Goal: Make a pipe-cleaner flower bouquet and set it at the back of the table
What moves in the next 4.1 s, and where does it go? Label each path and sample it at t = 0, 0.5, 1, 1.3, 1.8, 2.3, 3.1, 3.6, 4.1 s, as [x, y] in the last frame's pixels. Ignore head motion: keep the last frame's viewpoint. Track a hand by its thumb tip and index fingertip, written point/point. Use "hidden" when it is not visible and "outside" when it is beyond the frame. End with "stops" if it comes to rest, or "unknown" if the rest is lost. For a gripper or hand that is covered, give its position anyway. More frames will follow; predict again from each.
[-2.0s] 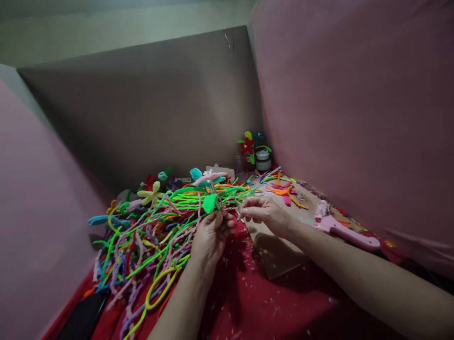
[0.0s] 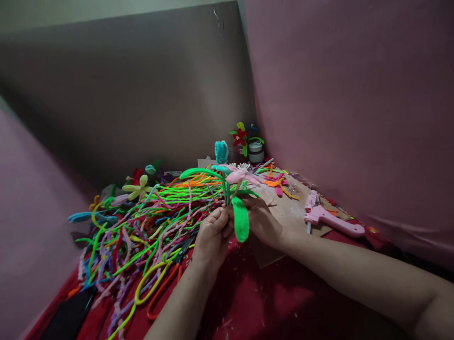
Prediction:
pink and teal pipe-cleaner flower bouquet: [228, 185] [226, 184] [234, 182] [236, 182] [231, 179] [234, 182] [224, 177] [225, 177] [228, 181]
left hand: [233, 210]/[232, 219] [233, 216]/[227, 225] [237, 210]/[239, 225] [236, 212]/[236, 228] [228, 209]/[229, 224] [233, 227]/[231, 242] [230, 210]/[231, 225] [232, 210]/[232, 220] [237, 213]/[236, 224]
right hand: [227, 207]/[227, 216] [225, 216]/[230, 230] [229, 201]/[221, 211] [232, 206]/[225, 212] [230, 211]/[221, 210] [238, 221]/[231, 218] [228, 210]/[221, 219] [231, 205]/[230, 209] [233, 207]/[235, 217]

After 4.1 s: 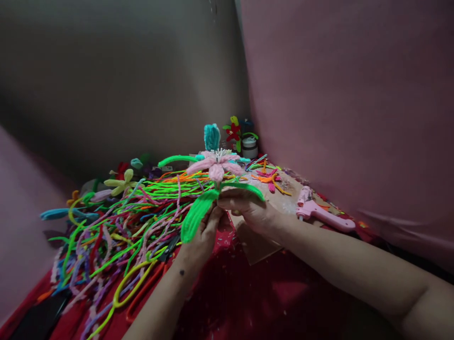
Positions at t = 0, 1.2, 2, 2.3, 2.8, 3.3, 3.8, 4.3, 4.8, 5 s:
left hand: [226, 208]/[224, 219] [222, 222]/[220, 238] [215, 213]/[219, 222] [222, 207]/[221, 218] [223, 208]/[226, 218] [222, 207]/[226, 217] [223, 214]/[225, 221] [224, 209]/[226, 214] [220, 208]/[222, 215] [222, 210]/[223, 220]
right hand: [220, 201]/[223, 212] [225, 215]/[216, 215] [213, 208]/[211, 207] [218, 201]/[217, 207] [218, 200]/[219, 212] [217, 201]/[211, 207] [219, 206]/[221, 216] [220, 199]/[225, 212] [212, 209]/[209, 215] [215, 204]/[221, 225]

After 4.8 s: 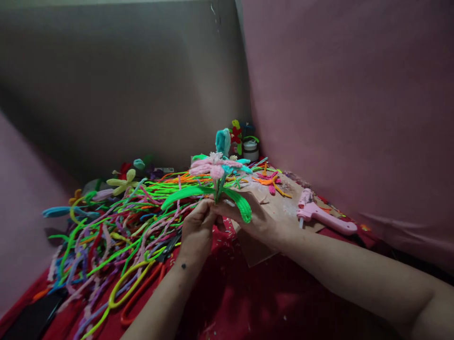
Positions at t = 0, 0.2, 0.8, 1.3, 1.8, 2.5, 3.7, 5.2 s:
left hand: [219, 207]/[221, 214] [221, 209]/[222, 220] [222, 206]/[219, 212] [225, 209]/[227, 219] [226, 207]/[226, 222] [221, 222]/[221, 231] [225, 211]/[228, 216] [225, 228]/[223, 239]
right hand: [211, 207]/[208, 214] [214, 202]/[220, 224] [218, 200]/[216, 200] [219, 202]/[218, 207] [214, 206]/[219, 218] [219, 208]/[218, 213] [214, 205]/[217, 209] [224, 220]/[222, 222]

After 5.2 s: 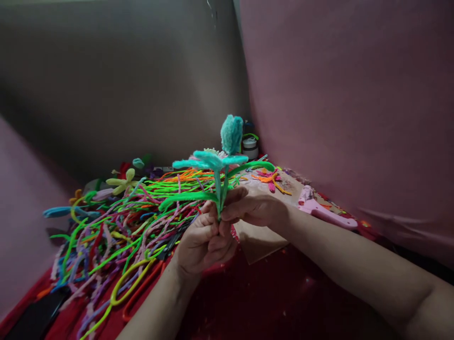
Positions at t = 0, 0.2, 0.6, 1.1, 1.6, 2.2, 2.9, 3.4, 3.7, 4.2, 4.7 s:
pink and teal pipe-cleaner flower bouquet: [221, 174] [218, 167] [212, 169] [211, 169] [214, 173] [211, 181] [214, 190] [212, 190] [219, 180] [215, 175] [214, 180]
left hand: [223, 226]/[221, 237] [227, 209]/[230, 218] [221, 207]/[224, 219] [221, 203]/[220, 210] [223, 206]/[227, 220] [225, 208]/[228, 219] [220, 212]/[223, 217] [222, 211]/[226, 215] [224, 209]/[230, 215] [218, 208]/[220, 216] [219, 224]/[227, 232]
right hand: [222, 218]/[221, 219] [219, 204]/[219, 211] [213, 208]/[212, 215] [218, 198]/[219, 200] [220, 200]/[222, 204] [216, 205]/[221, 205] [213, 201]/[212, 201] [215, 204]/[212, 202] [217, 201]/[213, 202] [215, 204]/[210, 207] [219, 217]/[217, 222]

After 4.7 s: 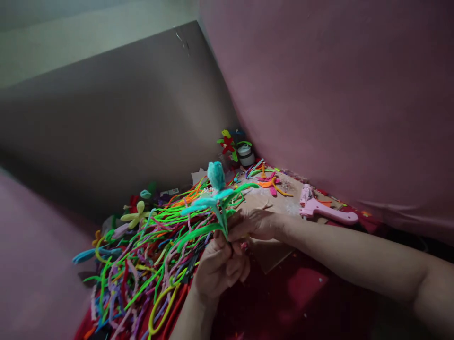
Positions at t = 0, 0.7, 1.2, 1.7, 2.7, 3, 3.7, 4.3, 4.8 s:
left hand: [230, 246]/[238, 252] [226, 228]/[230, 243] [222, 236]/[225, 248] [231, 233]/[232, 237] [226, 231]/[230, 239] [224, 231]/[230, 241] [228, 231]/[233, 243] [223, 231]/[228, 240] [226, 237]/[230, 249]
right hand: [228, 240]/[228, 243] [219, 234]/[213, 234] [222, 234]/[223, 244] unknown

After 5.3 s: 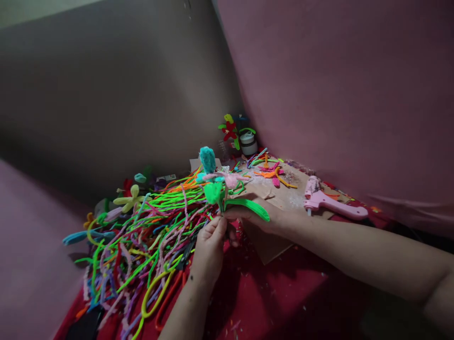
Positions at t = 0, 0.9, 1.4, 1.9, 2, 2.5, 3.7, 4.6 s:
left hand: [227, 217]/[234, 233] [225, 218]/[227, 234] [225, 218]/[231, 230] [226, 223]/[224, 219] [226, 224]/[224, 222] [219, 226]/[223, 230] [224, 227]/[228, 225] [221, 217]/[223, 224]
right hand: [220, 213]/[217, 216] [219, 219]/[219, 224] [221, 217]/[221, 224] [221, 215]/[219, 221] [221, 216]/[221, 223] [220, 223]/[218, 224] [220, 217]/[217, 220] [222, 219]/[222, 222]

